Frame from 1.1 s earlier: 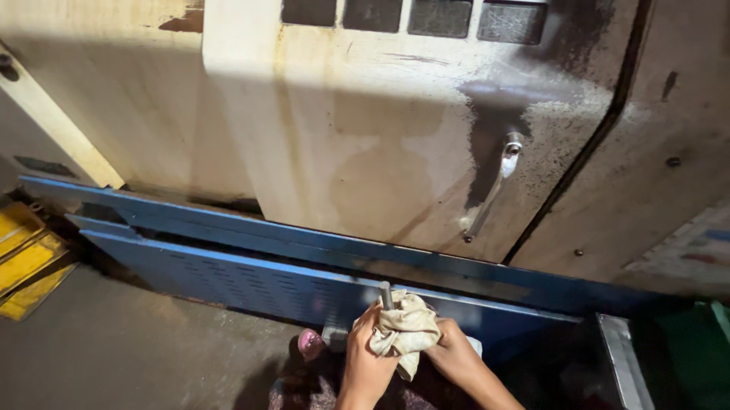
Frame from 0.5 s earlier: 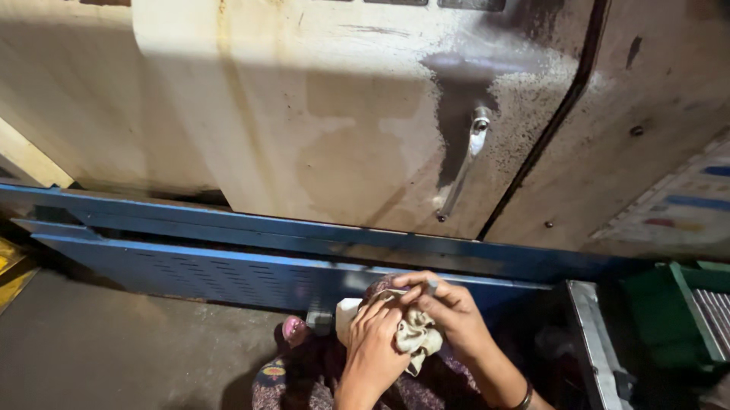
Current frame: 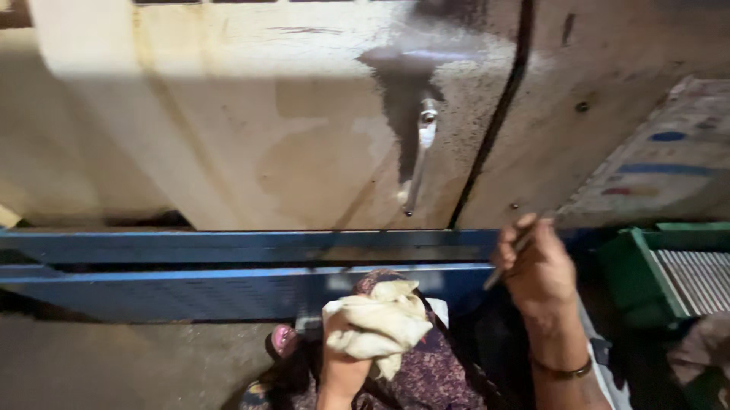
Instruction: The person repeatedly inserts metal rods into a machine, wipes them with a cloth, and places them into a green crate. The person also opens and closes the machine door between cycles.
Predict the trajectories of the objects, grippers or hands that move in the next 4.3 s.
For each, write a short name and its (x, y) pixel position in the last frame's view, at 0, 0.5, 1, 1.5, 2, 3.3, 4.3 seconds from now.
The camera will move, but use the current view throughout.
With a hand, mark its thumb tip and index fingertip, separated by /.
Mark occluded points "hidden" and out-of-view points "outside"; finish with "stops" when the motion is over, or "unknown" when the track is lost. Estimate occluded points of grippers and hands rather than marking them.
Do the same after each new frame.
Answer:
cream wiping cloth: (380, 325) (461, 289) (559, 255) (596, 263) (608, 246) stops
steel rod: (510, 256) hidden hidden hidden (551, 260) (415, 268) (510, 135)
left hand: (391, 338)/(385, 318) (469, 315)/(451, 269) (517, 347)/(505, 288) (503, 329)/(508, 317) (486, 312)/(487, 286) (380, 299)/(380, 300) (408, 199)/(385, 176)
right hand: (547, 219)/(521, 226) (458, 291)/(455, 257) (580, 261)/(592, 237) (553, 281)/(582, 259) (558, 244)/(559, 212) (419, 247)/(402, 270) (487, 117)/(467, 114)

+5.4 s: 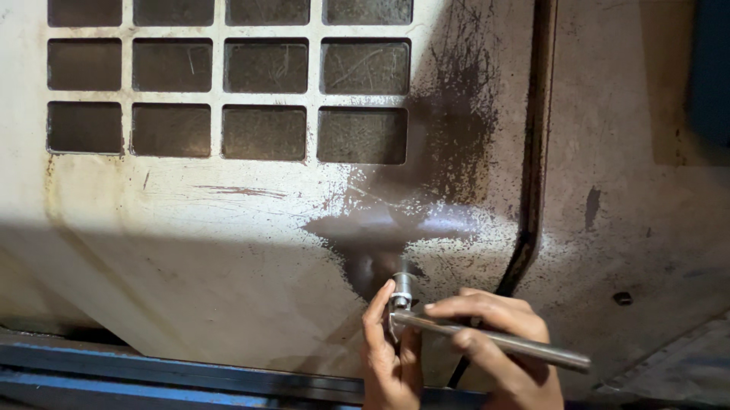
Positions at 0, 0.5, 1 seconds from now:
steel rod: (490, 338) (525, 334) (533, 333)
right hand: (451, 344)/(436, 330) (508, 340)/(495, 318) (514, 317)/(478, 304)

